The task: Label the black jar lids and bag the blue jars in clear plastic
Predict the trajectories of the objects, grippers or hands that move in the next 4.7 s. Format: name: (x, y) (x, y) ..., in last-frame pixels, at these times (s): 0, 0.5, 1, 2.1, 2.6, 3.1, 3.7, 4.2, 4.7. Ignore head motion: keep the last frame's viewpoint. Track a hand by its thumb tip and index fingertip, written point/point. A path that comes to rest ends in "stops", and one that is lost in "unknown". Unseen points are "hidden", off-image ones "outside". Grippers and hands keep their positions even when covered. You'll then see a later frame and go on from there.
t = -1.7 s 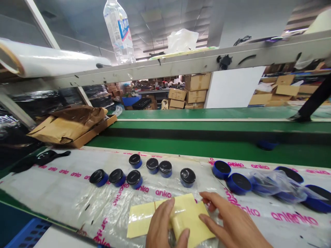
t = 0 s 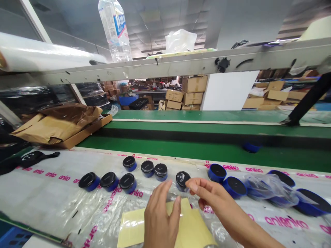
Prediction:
left hand: (176, 198)/(172, 182) (184, 193)/(171, 166) (184, 191)/(173, 166) stops
right hand: (189, 183)/(188, 190) (190, 173)/(188, 180) (186, 172)/(182, 175) (185, 173)/(185, 179) (185, 172)/(185, 181) (187, 172)/(183, 180) (187, 173)/(183, 180) (186, 174)/(186, 174) (183, 176)/(184, 174)

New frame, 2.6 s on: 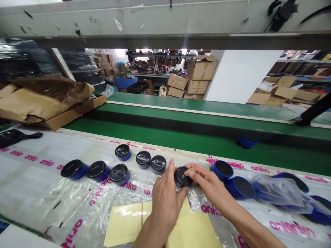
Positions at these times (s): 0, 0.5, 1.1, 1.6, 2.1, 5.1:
blue jar with black lid: (183, 177) (183, 176) (183, 175) (182, 176) (183, 176) (134, 173)
right hand: (187, 169)/(186, 179) (189, 169)/(184, 177) (190, 170)/(184, 177) (187, 170)/(186, 169) (183, 172)/(184, 169) (227, 128)/(229, 122)

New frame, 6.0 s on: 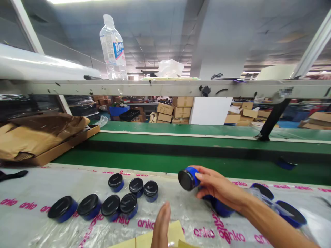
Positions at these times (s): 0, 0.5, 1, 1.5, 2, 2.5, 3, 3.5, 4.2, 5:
blue jar with black lid: (189, 178) (201, 200) (198, 196) (201, 196) (201, 199) (207, 202) (209, 201) (208, 200) (195, 198) (195, 200)
blue jar with black lid: (207, 196) (207, 196) (207, 196) (207, 196) (207, 196) (207, 196) (207, 196) (207, 196) (205, 186) (208, 189)
blue jar with black lid: (223, 207) (223, 207) (223, 207) (223, 215) (243, 244) (239, 229) (235, 229) (224, 216) (226, 218) (226, 218)
right hand: (195, 174)/(188, 168) (205, 196)/(191, 189) (231, 201)/(228, 185) (230, 204)/(226, 201) (242, 242)/(232, 227) (248, 212)/(238, 207) (239, 238)/(230, 208) (232, 225)/(223, 206) (205, 177)/(205, 180) (210, 183)/(202, 182)

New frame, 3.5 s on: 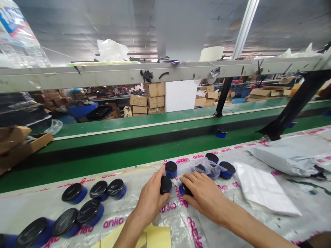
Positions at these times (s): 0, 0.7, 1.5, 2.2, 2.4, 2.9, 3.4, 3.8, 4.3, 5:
blue jar with black lid: (165, 185) (156, 186) (157, 188) (157, 189) (157, 189) (159, 185) (157, 185) (156, 189) stops
blue jar with black lid: (171, 169) (169, 171) (171, 173) (176, 173) (176, 174) (173, 173) (172, 175) (169, 174) stops
yellow label backing sheet: (159, 237) (159, 237) (159, 237) (159, 237) (159, 237) (159, 237) (159, 237) (158, 243) (162, 242) (178, 213)
left hand: (165, 195)/(166, 166) (157, 194)/(154, 168) (158, 197)/(154, 169) (155, 200)/(153, 169) (157, 199)/(153, 168) (158, 197)/(158, 166) (161, 193)/(156, 169) (153, 185)/(161, 184) (152, 186)/(162, 186) (152, 190)/(145, 173)
right hand: (187, 197)/(181, 184) (168, 163)/(170, 165) (171, 167)/(166, 168) (171, 175)/(170, 164) (175, 176)/(172, 167) (169, 176)/(170, 166) (168, 176)/(165, 164) (152, 179)/(153, 181) (155, 185)/(158, 191) (156, 170)/(161, 175)

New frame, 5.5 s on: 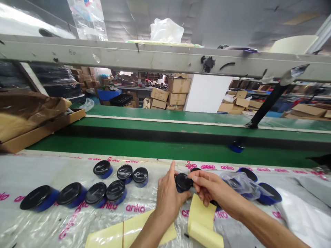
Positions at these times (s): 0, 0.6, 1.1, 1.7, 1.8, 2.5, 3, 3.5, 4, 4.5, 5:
left hand: (188, 195)/(174, 163) (182, 195)/(173, 164) (182, 195)/(172, 165) (182, 194)/(172, 164) (181, 194)/(172, 164) (182, 193)/(172, 164) (181, 193)/(173, 164) (177, 182)/(171, 167) (178, 180)/(173, 165) (172, 177)/(169, 168) (168, 174)/(170, 171)
right hand: (190, 176)/(191, 182) (189, 180)/(187, 182) (188, 182)/(184, 182) (186, 182)/(184, 183) (186, 182)/(184, 183) (184, 182)/(183, 182) (185, 183)/(183, 183) (185, 185)/(183, 182) (189, 180)/(187, 175) (195, 190)/(183, 168) (202, 171)/(195, 161)

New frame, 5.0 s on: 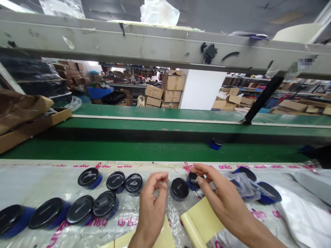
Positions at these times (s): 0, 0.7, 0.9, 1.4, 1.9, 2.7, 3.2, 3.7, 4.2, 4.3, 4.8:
left hand: (165, 182)/(167, 177) (175, 192)/(182, 199) (180, 196)/(187, 208) (185, 202)/(198, 209) (193, 193)/(190, 168) (192, 187)/(190, 173) (192, 186)/(189, 174) (193, 184)/(190, 172) stops
right hand: (202, 176)/(194, 165) (190, 184)/(183, 177) (188, 193)/(185, 195) (195, 194)/(198, 202) (210, 166)/(210, 172) (201, 173)/(204, 177) (200, 174)/(203, 179) (199, 172)/(203, 180) stops

